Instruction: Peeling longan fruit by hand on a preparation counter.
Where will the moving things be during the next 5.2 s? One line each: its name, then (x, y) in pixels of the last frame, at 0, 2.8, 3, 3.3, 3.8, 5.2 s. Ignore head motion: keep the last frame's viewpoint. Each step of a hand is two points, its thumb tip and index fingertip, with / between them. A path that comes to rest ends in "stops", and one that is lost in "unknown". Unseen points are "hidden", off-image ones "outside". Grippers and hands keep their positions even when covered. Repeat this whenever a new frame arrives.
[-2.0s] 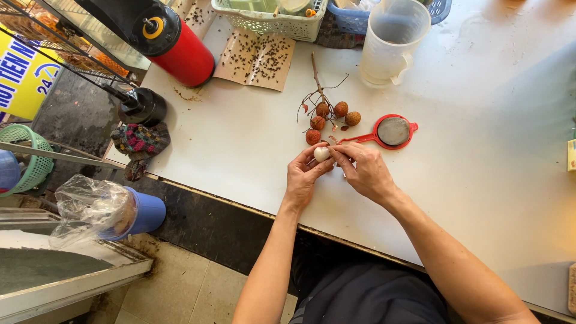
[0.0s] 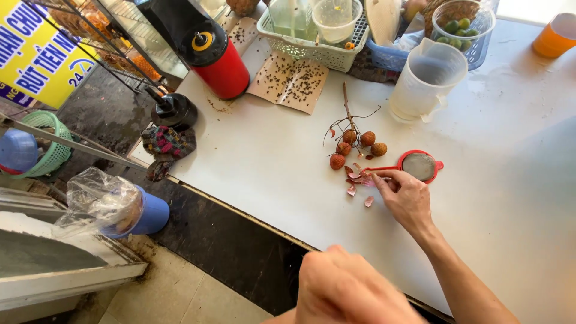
right hand: (374, 176)/(376, 169) outside outside outside outside outside

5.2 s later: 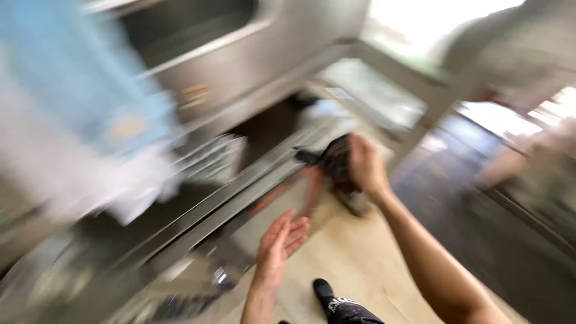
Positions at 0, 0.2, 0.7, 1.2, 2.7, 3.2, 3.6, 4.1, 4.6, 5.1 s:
dark patterned knitted cloth: (337, 167) (399, 239) (498, 288) outside outside outside outside stops
left hand: (287, 223)/(295, 211) (349, 216)/(362, 212) (490, 316)/(495, 316) outside outside outside outside outside outside outside
right hand: (354, 139)/(352, 143) (399, 184)/(393, 183) outside outside outside outside outside outside outside outside

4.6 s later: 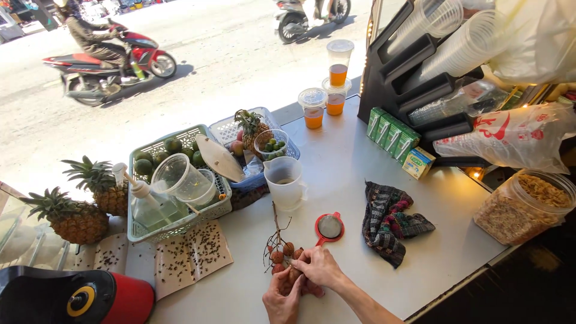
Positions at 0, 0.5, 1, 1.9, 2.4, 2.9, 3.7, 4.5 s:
single round longan fruit: hidden hidden (306, 264) (307, 271) (305, 267) (301, 261) (300, 263) (293, 261)
left hand: (302, 277)/(292, 267) (299, 277)/(291, 266) (289, 267)/(286, 263) unknown
right hand: (294, 261)/(302, 265) (295, 258)/(300, 267) (301, 250)/(307, 255) (305, 256)/(310, 257) (305, 257)/(308, 257) (298, 253)/(301, 254) (302, 250)/(305, 252) (298, 257)/(294, 247)

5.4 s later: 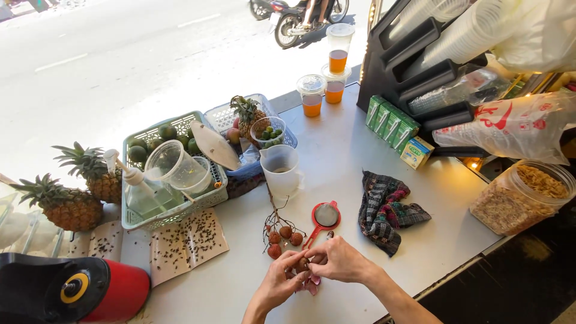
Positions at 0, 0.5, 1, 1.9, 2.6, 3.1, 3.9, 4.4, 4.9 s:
left hand: (307, 274)/(311, 252) (307, 272)/(308, 250) (305, 267)/(304, 251) (311, 270)/(307, 255) (313, 277)/(315, 260) (305, 268)/(304, 253) (301, 267)/(296, 250) (303, 267)/(298, 253) (299, 265)/(295, 250)
right hand: (314, 267)/(306, 259) (314, 263)/(309, 263) (314, 256)/(308, 254) (303, 258)/(307, 257) (310, 256)/(315, 261) (302, 256)/(305, 257) (299, 257)/(300, 254) (305, 255)/(306, 258) (308, 253)/(307, 248)

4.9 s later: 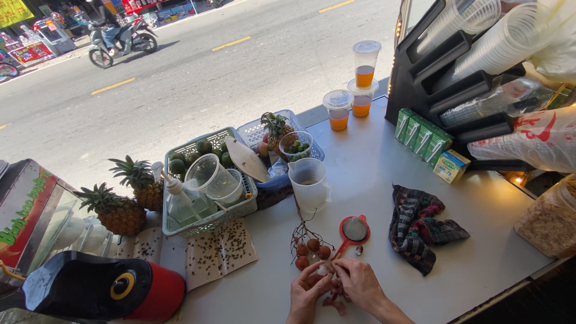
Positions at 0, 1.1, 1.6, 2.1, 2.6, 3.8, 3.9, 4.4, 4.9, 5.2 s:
left hand: (326, 277)/(323, 262) (329, 279)/(325, 264) (329, 280)/(325, 264) (333, 280)/(326, 265) (328, 281)/(323, 269) (331, 281)/(323, 269) (331, 281)/(324, 268) (326, 280)/(322, 268) (319, 278)/(316, 268) (318, 281)/(313, 270)
right hand: (336, 265)/(334, 260) (330, 265)/(331, 262) (337, 262)/(336, 262) (328, 268)/(332, 264) (332, 265)/(334, 262) (333, 265)/(335, 261) (332, 266)/(333, 261) (332, 260)/(336, 256) (327, 258)/(329, 256) (324, 269)/(322, 263)

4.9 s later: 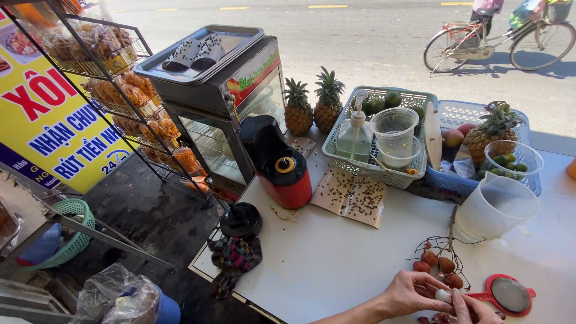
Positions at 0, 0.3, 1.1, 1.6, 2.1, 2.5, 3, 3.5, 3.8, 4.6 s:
single round longan fruit: (444, 296) (440, 296) (456, 312) (456, 313) (455, 311) (456, 310) (456, 304) (451, 297) (462, 300) (471, 304)
left hand: (445, 305)/(445, 292) (445, 307)/(443, 292) (460, 323)/(458, 307) (460, 323)/(457, 305) (459, 322)/(456, 305) (461, 322)/(457, 305) (453, 310)/(456, 294) (456, 304)/(459, 290) (467, 312)/(469, 290) (472, 316)/(473, 298)
right hand: (455, 293)/(456, 293) (448, 300)/(449, 294) (473, 319)/(469, 315) (473, 315)/(472, 318) (473, 318)/(471, 320) (480, 318)/(476, 316) (488, 316)/(481, 313) (491, 323)/(488, 312) (484, 314)/(483, 308) (490, 319)/(489, 306)

